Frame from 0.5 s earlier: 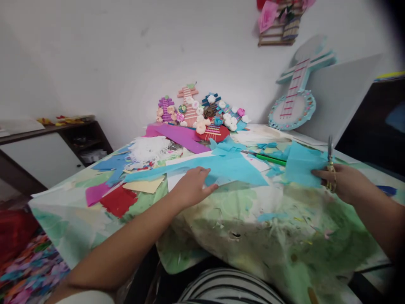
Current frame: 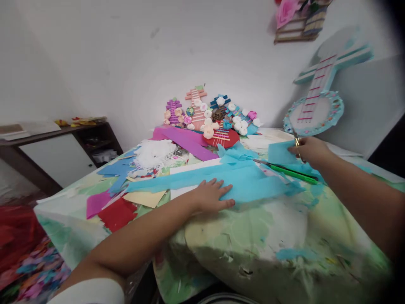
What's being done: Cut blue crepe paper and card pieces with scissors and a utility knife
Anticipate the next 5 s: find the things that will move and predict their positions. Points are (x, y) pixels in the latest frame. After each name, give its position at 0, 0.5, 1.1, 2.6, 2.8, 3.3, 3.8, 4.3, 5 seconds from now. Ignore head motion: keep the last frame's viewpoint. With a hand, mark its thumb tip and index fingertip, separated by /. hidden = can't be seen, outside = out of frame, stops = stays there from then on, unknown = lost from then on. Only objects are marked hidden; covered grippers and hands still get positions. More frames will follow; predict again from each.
gold-handled scissors: hidden (258, 142) (249, 179) (236, 182) (225, 188) (231, 183) (236, 176) (247, 180) (265, 178)
large blue crepe paper sheet: (250, 182) (250, 185) (233, 184) (245, 176) (232, 181) (232, 187) (234, 184) stops
pale yellow card: (146, 198) (146, 198) (146, 198) (146, 198) (146, 198) (146, 198) (154, 196) (158, 189) (216, 191)
left hand: (237, 204)/(232, 185) (232, 209)/(234, 188) (204, 181)/(200, 170) unknown

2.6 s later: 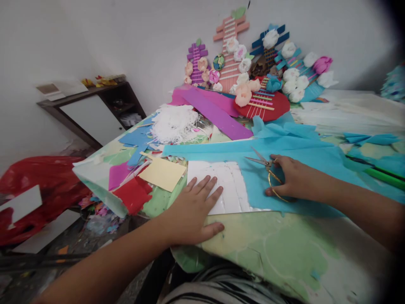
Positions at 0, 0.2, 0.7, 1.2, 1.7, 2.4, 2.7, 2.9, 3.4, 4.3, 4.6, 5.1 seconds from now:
gold-handled scissors: (270, 169) (253, 175) (263, 170) (273, 162) (286, 170) (324, 176) (345, 179) (361, 182) stops
large blue crepe paper sheet: (297, 173) (275, 176) (271, 182) (268, 180) stops
pale yellow card: (163, 173) (163, 173) (163, 173) (170, 179) (173, 172) (247, 188) (245, 190) (241, 191) (239, 191) (249, 193) (250, 191) (246, 186)
right hand: (265, 192)/(267, 162) (254, 197)/(254, 162) (257, 182)/(260, 162) (267, 178)/(271, 162) (286, 190)/(287, 170) unknown

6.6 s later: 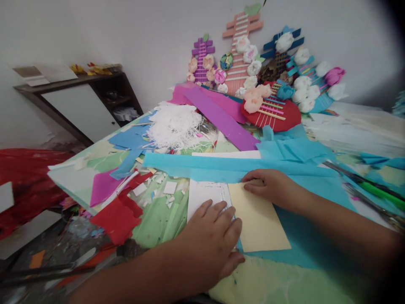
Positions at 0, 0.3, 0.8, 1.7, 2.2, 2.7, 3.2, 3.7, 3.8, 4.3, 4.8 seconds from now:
pale yellow card: (258, 217) (257, 218) (260, 227) (268, 223) stops
green utility knife: (378, 191) (378, 191) (378, 191) (377, 160) (316, 142) (314, 143) (305, 152) (301, 166) (301, 165) (297, 165) (294, 172)
left hand: (245, 260)/(240, 224) (248, 255)/(241, 221) (253, 228)/(241, 217) (258, 217)/(249, 215) (251, 218)/(248, 216) (250, 219)/(249, 213) (252, 219)/(248, 213) (253, 218)/(248, 210) (252, 219)/(250, 211) (249, 219)/(249, 211) (255, 218)/(249, 209)
right hand: (248, 185)/(242, 186) (246, 185)/(243, 188) (255, 224)/(248, 202) outside outside/(360, 148) (353, 154)/(361, 148) (345, 175)/(349, 133) (330, 186)/(325, 179) (332, 194)/(329, 177) (336, 197)/(320, 179) (334, 203)/(315, 182)

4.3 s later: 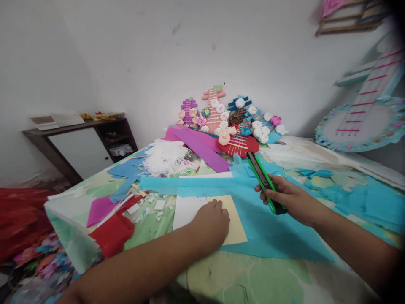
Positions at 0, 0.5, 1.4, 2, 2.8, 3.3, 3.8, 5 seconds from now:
green utility knife: (266, 183) (266, 189) (272, 185) (280, 190) (287, 186) (306, 181) (276, 166) (289, 187)
right hand: (264, 191)/(258, 183) (264, 195)/(257, 186) (270, 197)/(264, 182) (279, 186)/(273, 180) (290, 193)/(280, 182) (318, 175)/(286, 168) (262, 170)/(267, 170) (252, 200)/(253, 201)

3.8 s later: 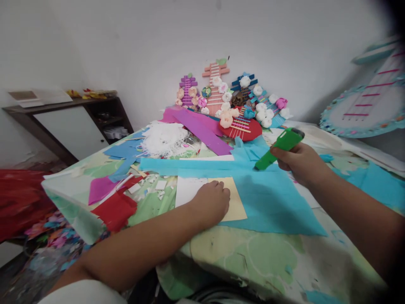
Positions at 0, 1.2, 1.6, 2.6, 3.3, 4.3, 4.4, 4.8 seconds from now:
green utility knife: (278, 149) (281, 168) (289, 159) (276, 145) (242, 156) stops
left hand: (229, 199)/(224, 199) (228, 198)/(224, 199) (228, 199)/(224, 199) (220, 205)/(224, 202) (228, 207)/(225, 204) (232, 205)/(224, 199) stops
right hand: (268, 151)/(273, 152) (256, 181)/(256, 182) (278, 158)/(279, 165) (258, 143)/(247, 149) (217, 171)/(216, 165) (214, 174)/(212, 170) (213, 174)/(212, 171) (216, 172)/(214, 165)

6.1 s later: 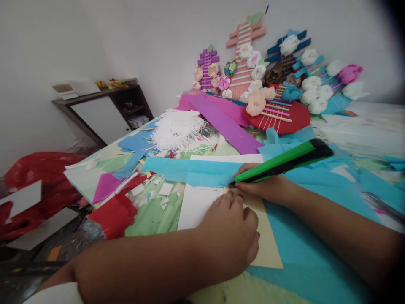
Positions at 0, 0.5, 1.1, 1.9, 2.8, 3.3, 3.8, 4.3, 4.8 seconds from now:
green utility knife: (283, 161) (285, 160) (287, 159) (283, 156) (285, 158) (288, 156) stops
right hand: (236, 184)/(236, 182) (239, 185)/(236, 180) (240, 182)/(239, 174) (238, 181)/(239, 180) (240, 182)/(242, 181) (242, 179)/(244, 182) (245, 177)/(247, 181) (248, 179)/(248, 182) (249, 181)/(249, 183)

